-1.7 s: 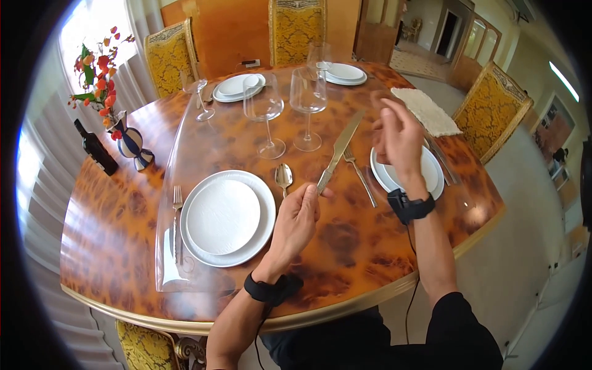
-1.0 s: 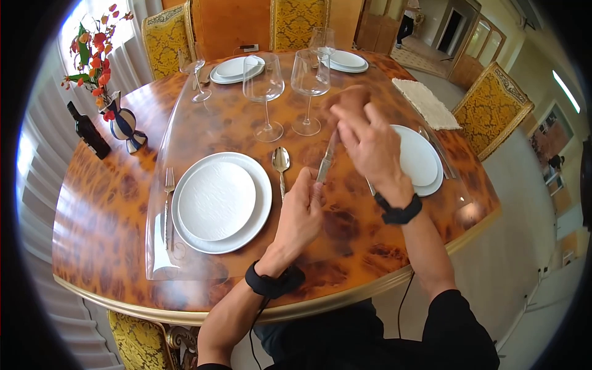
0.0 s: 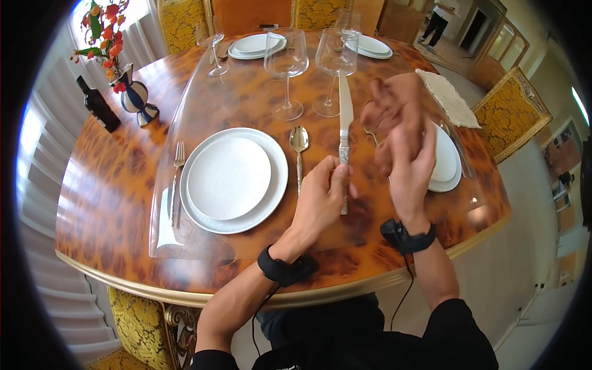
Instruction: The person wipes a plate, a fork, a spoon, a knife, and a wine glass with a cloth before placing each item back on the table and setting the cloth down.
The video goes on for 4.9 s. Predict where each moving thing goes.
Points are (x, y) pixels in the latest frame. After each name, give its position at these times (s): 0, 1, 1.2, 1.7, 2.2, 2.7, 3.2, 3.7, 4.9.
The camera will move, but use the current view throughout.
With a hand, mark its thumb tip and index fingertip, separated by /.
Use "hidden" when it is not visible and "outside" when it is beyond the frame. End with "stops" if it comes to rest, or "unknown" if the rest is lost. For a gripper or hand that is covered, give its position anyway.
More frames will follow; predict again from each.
silver table knife: (344, 141) (334, 169) (331, 164) (329, 174) stops
brown cloth: (393, 116) (405, 128) (406, 128) (402, 131) (400, 131) (401, 131) (396, 114) (398, 124) (424, 118)
silver spoon: (299, 159) (299, 159) (299, 159) (299, 159) (304, 154) (305, 160) (300, 157) (304, 155) (302, 137)
clear wine glass: (335, 67) (335, 67) (335, 67) (335, 67) (335, 67) (335, 67) (335, 67) (335, 67) (356, 61)
left hand: (345, 165)/(349, 176) (328, 181)/(318, 166) (326, 180)/(317, 164) (324, 188)/(314, 176) (311, 185)/(301, 187) (313, 183)/(304, 186) (312, 177)/(301, 183) (307, 179)/(299, 182) (356, 70)/(353, 77)
right hand: (384, 131)/(388, 116) (405, 145)/(410, 121) (406, 144)/(411, 121) (405, 145)/(409, 123) (404, 146)/(406, 124) (404, 146)/(407, 124) (399, 129)/(402, 105) (403, 136)/(403, 114) (436, 124)/(434, 114)

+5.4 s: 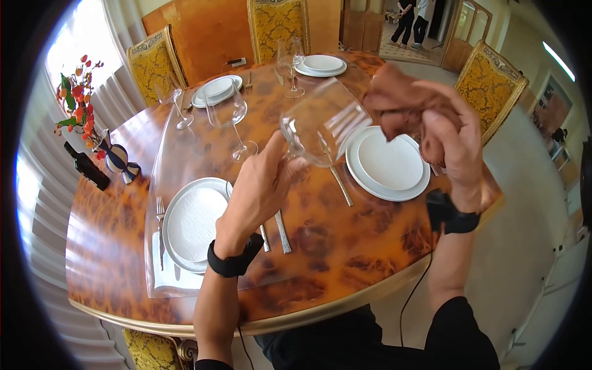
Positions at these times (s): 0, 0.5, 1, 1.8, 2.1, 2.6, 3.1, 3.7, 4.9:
brown cloth: (405, 109) (366, 168) (350, 172) (341, 192) (337, 189) (352, 180) (345, 184) (362, 175) (371, 152)
clear wine glass: (314, 131) (299, 194) (284, 196) (287, 203) (292, 202) (285, 199) (284, 194) (292, 200) (300, 199)
left hand: (306, 159)/(291, 147) (294, 209)/(287, 174) (289, 210)/(281, 164) (297, 218)/(288, 159) (299, 223)/(291, 160) (289, 217)/(282, 156) (280, 210)/(274, 155) (290, 220)/(281, 160) (292, 224)/(280, 160)
right hand: (423, 115)/(407, 91) (387, 176)/(374, 136) (376, 183)/(343, 159) (360, 200)/(345, 176) (354, 193)/(348, 167) (379, 179)/(374, 157) (373, 180)/(361, 179) (401, 159)/(381, 141) (377, 142)/(365, 109)

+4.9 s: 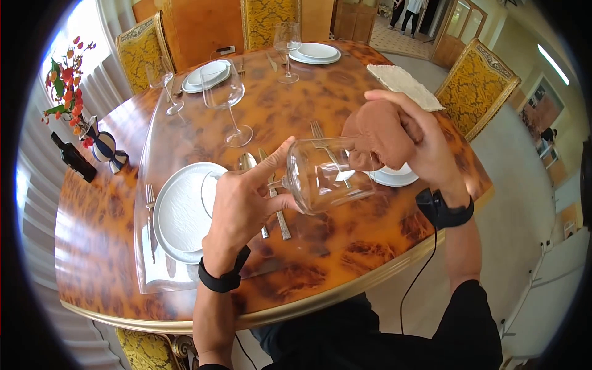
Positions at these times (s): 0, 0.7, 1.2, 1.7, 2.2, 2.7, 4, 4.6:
brown cloth: (381, 134) (301, 115) (296, 150) (317, 53) (318, 149) (348, 177) (345, 173) (299, 188)
clear wine glass: (314, 178) (297, 162) (309, 146) (288, 136) (279, 110) (355, 22) (395, 75) (395, 75)
left hand: (299, 207)/(287, 140) (280, 184)/(269, 144) (299, 169)/(321, 187) (289, 163)/(283, 157) (283, 136)/(297, 148) (361, 37)/(354, 46) (345, 81)/(342, 84) (243, 108)/(241, 107)
right hand: (386, 125)/(378, 92) (324, 153)/(322, 120) (315, 125)/(302, 143) (300, 115)/(302, 85) (324, 151)/(317, 164) (355, 194)/(369, 189) (356, 190)/(369, 184) (302, 213)/(294, 181)

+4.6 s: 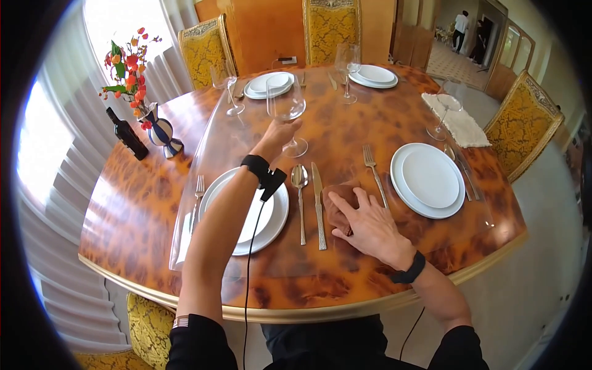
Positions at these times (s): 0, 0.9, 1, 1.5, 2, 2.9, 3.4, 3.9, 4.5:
brown cloth: (342, 205) (387, 191) (364, 208) (351, 204) (366, 212) (366, 232) (375, 216) (368, 214) (358, 168)
clear wine glass: (287, 109) (322, 193) (331, 206) (323, 206) (332, 213) (337, 230) (335, 214) (327, 215) (321, 186)
left hand: (301, 122)/(300, 121) (304, 220)/(294, 178) (309, 228)/(305, 184) (308, 232)/(305, 192) (313, 229)/(314, 185) (313, 242)/(322, 199) (312, 234)/(311, 185) (308, 232)/(309, 188) (308, 211)/(298, 172)
right hand: (341, 229)/(340, 198) (397, 191)/(381, 169) (383, 202)/(374, 182) (389, 210)/(365, 203) (384, 202)/(372, 197) (382, 240)/(372, 226) (405, 219)/(410, 185) (402, 223)/(395, 208) (348, 189)/(366, 176)

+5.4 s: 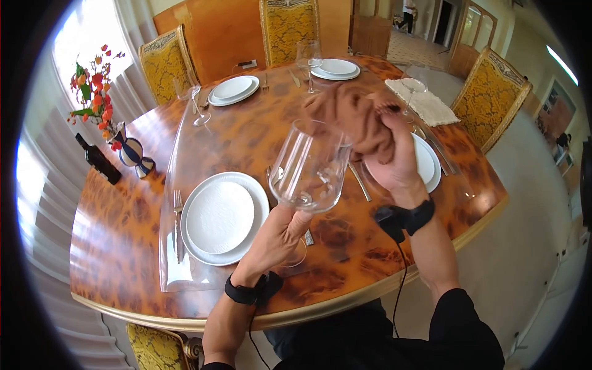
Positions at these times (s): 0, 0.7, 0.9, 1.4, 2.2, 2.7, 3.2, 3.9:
brown cloth: (356, 120) (347, 155) (314, 185) (289, 184) (352, 160) (349, 160) (346, 159) (299, 196)
clear wine glass: (308, 180) (301, 162) (279, 149) (316, 136) (258, 100) (258, 108) stops
left hand: (313, 203)/(320, 188) (307, 187)/(312, 179) (287, 176)/(296, 178) (303, 196)/(297, 174) (268, 113)/(269, 119) (267, 119)/(271, 125) (261, 123)/(244, 117) (305, 203)/(294, 175)
right hand: (383, 115)/(371, 122) (322, 192)/(350, 180) (303, 205)/(315, 195) (292, 222)/(303, 213) (351, 174)/(370, 167) (348, 172)/(365, 166) (347, 169)/(365, 163) (302, 218)/(301, 169)

